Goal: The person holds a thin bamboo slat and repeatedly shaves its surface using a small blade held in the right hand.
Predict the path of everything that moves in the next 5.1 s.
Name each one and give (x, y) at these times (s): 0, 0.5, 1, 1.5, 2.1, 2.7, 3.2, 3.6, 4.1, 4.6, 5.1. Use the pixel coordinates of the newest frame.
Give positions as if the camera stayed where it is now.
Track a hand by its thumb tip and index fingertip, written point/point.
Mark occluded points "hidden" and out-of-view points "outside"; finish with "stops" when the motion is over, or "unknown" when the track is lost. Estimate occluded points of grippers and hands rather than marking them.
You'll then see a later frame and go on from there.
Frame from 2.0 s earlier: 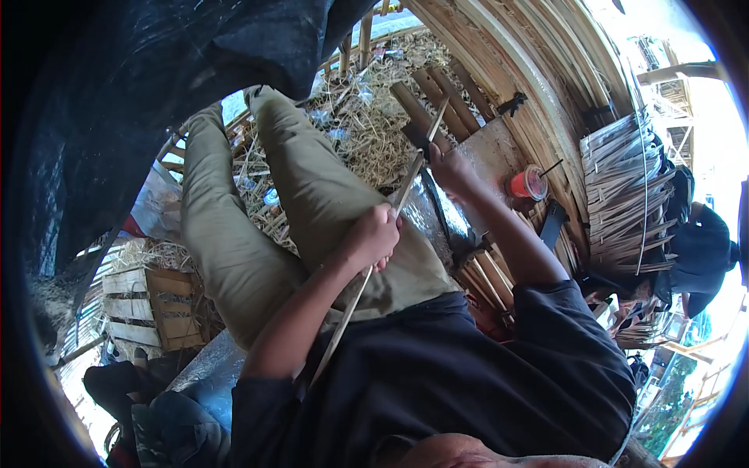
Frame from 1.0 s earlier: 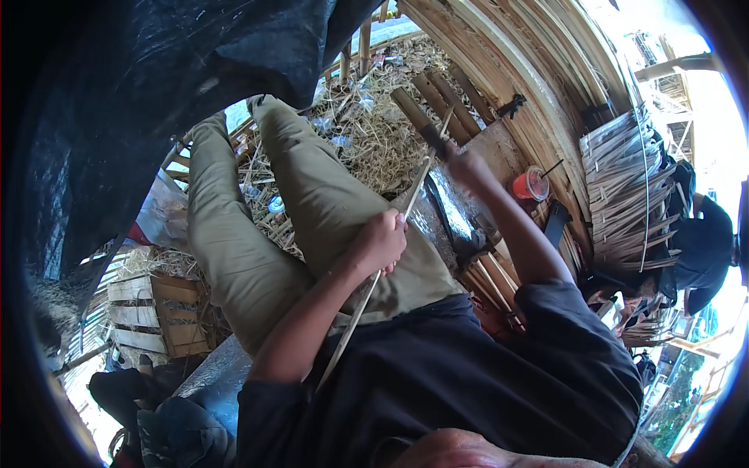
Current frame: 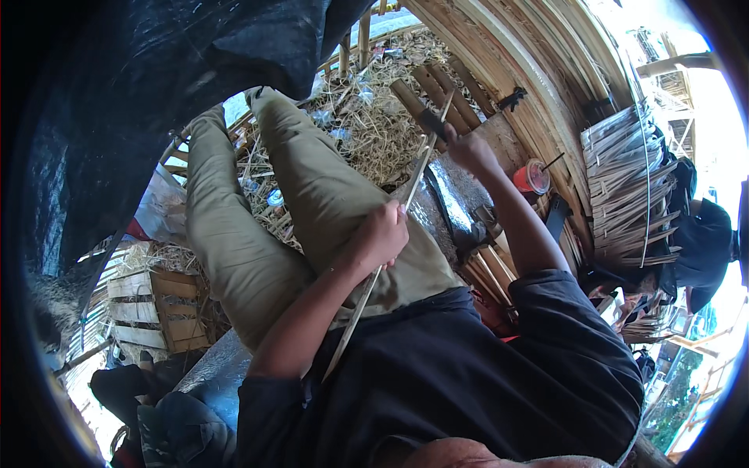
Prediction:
thin bamboo slat: (392, 234) (391, 236) (393, 242) (386, 236) (385, 227) (388, 217) (386, 219) (383, 223) (378, 223) (379, 218) (379, 217)
flat-bladed knife with metal handle: (446, 135) (451, 138) (448, 141) (438, 135) (443, 128) (427, 149) (418, 154) (426, 149) (412, 158) (477, 96) (428, 93)
left hand: (404, 207)/(404, 224) (403, 208)/(404, 225) (409, 217)/(404, 233) (393, 203)/(398, 221) (392, 198)/(398, 219) (392, 194)/(399, 216) (392, 195)/(399, 214) (388, 193)/(397, 212) (386, 190)/(394, 210) stops
right hand: (444, 128)/(457, 161) (453, 131)/(466, 151) (445, 136)/(466, 161) (439, 123)/(459, 150) (438, 121)/(455, 153) (433, 135)/(445, 153) (422, 144)/(436, 165) (430, 137)/(441, 168) (405, 156)/(425, 194) (477, 76)/(467, 139) (416, 89)/(442, 103)

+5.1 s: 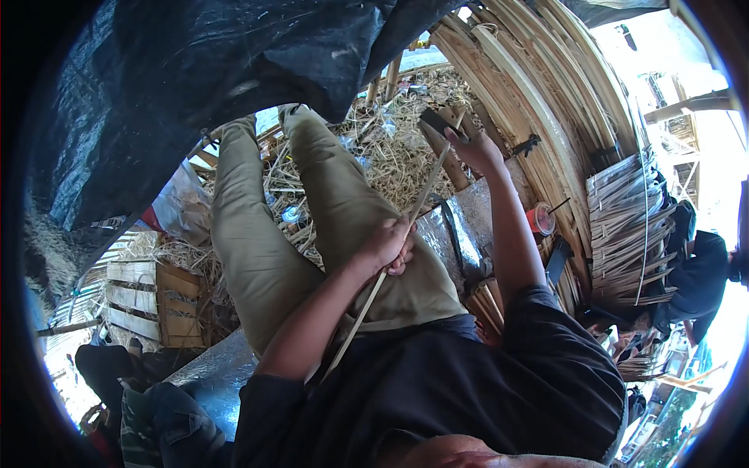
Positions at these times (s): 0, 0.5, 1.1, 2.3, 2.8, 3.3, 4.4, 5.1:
flat-bladed knife with metal handle: (453, 135) (459, 151) (453, 160) (446, 161) (444, 168) (443, 174) (427, 198) (426, 199)
right hand: (444, 131)/(464, 146) (454, 147)/(472, 175) (453, 156)/(463, 180) (450, 157)/(463, 181) (442, 166)/(457, 189) (442, 169)/(457, 197) (431, 186)/(441, 200) (422, 188)/(432, 225)

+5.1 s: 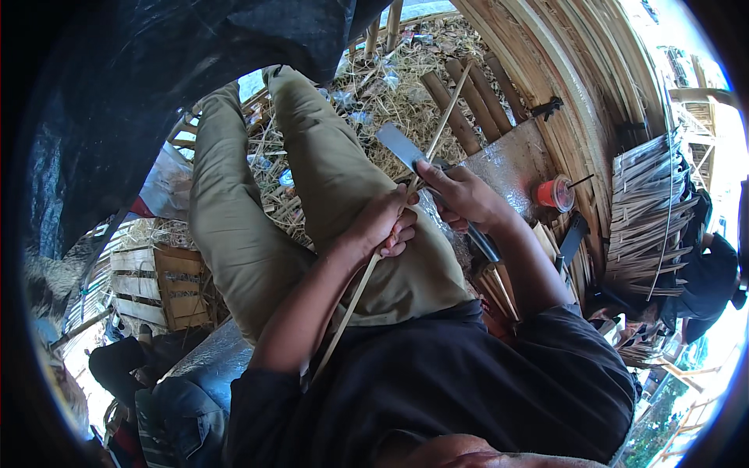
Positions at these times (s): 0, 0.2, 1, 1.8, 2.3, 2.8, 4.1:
thin bamboo slat: (397, 215) (396, 217) (391, 222) (392, 219) (413, 202) (413, 197) (405, 188)
flat-bladed knife with metal handle: (428, 174) (424, 176) (504, 99) (438, 137) (501, 95) (460, 153) (643, 178)
right hand: (423, 163)/(436, 204) (421, 164)/(443, 212) (509, 76)/(498, 143) (418, 147)/(431, 163) (479, 93)/(487, 110) (458, 161)/(465, 171) (694, 190)/(639, 170)

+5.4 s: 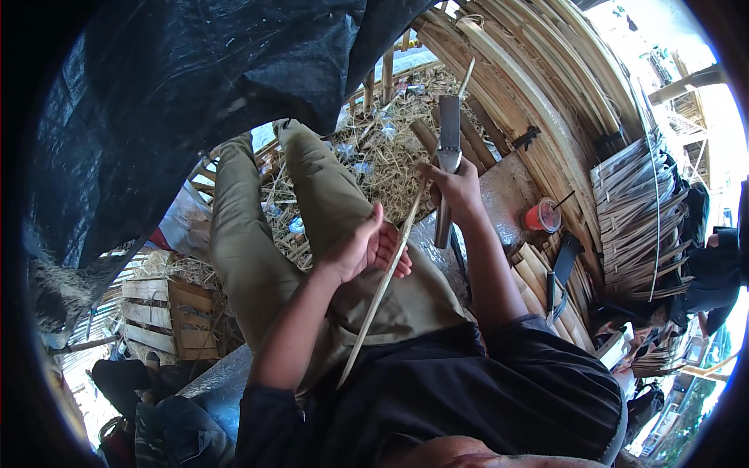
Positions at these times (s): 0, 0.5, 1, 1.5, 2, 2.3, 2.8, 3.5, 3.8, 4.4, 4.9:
thin bamboo slat: (410, 221) (391, 240) (384, 261) (385, 253) stops
flat-bladed knife with metal handle: (449, 158) (445, 160) (462, 149) (461, 139) (459, 142) (460, 149) (460, 148) (463, 145) (467, 144) (458, 144) (459, 146)
left hand: (389, 213)/(409, 242) (392, 214)/(413, 230) (397, 227)/(408, 233) (401, 222)/(396, 244) (396, 224)/(395, 244) stops
right hand: (424, 165)/(434, 169) (438, 163)/(437, 171) (457, 145)/(462, 162) (458, 135)/(470, 148) (454, 135)/(467, 149) (460, 137)/(469, 162) (456, 141)/(463, 144) (461, 137)/(471, 160) (461, 134)/(471, 157) (448, 136)/(462, 160) (454, 138)/(467, 159)

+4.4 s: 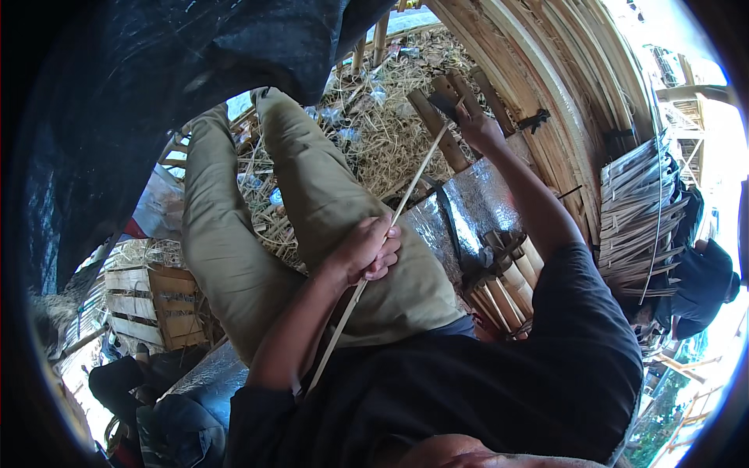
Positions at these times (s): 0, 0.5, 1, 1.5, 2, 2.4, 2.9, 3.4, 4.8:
flat-bladed knife with metal handle: (460, 119) (461, 121) (461, 123) (429, 141) (450, 129) (454, 129) (423, 135) (434, 129) (424, 148)
right hand: (451, 111)/(462, 137) (457, 113)/(468, 135) (454, 115)/(466, 138) (430, 128)/(443, 146) (444, 126)/(458, 149) (438, 129)/(451, 143) (421, 127)/(441, 154) (426, 125)/(443, 149) (413, 150)/(428, 159)

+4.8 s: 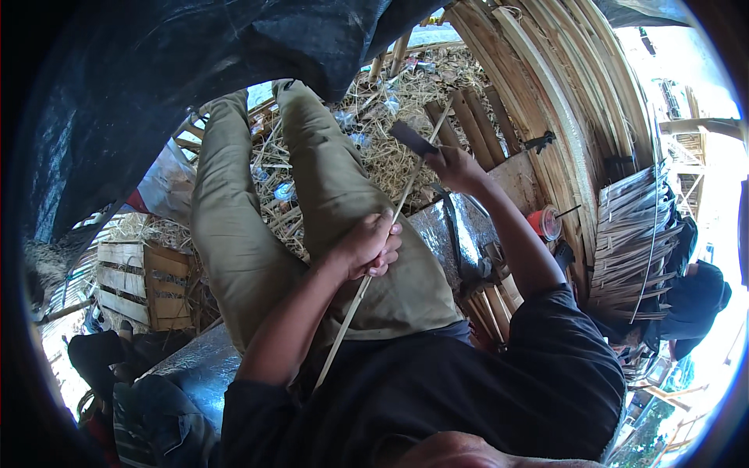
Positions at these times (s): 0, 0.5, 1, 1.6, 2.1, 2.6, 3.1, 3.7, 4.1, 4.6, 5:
flat-bladed knife with metal handle: (435, 156) (449, 174) (437, 180) (440, 176) (450, 150) (449, 148) (434, 159) (447, 139) (448, 137) stops
right hand: (425, 157)/(437, 167) (435, 184)/(440, 181) (430, 189)/(437, 187) (435, 181)/(436, 180) (451, 159)/(453, 158) (447, 159)/(448, 157) (433, 157)/(438, 152) (447, 147)/(453, 144) (444, 145)/(446, 134) (450, 135)/(446, 125) (454, 135)/(450, 124)

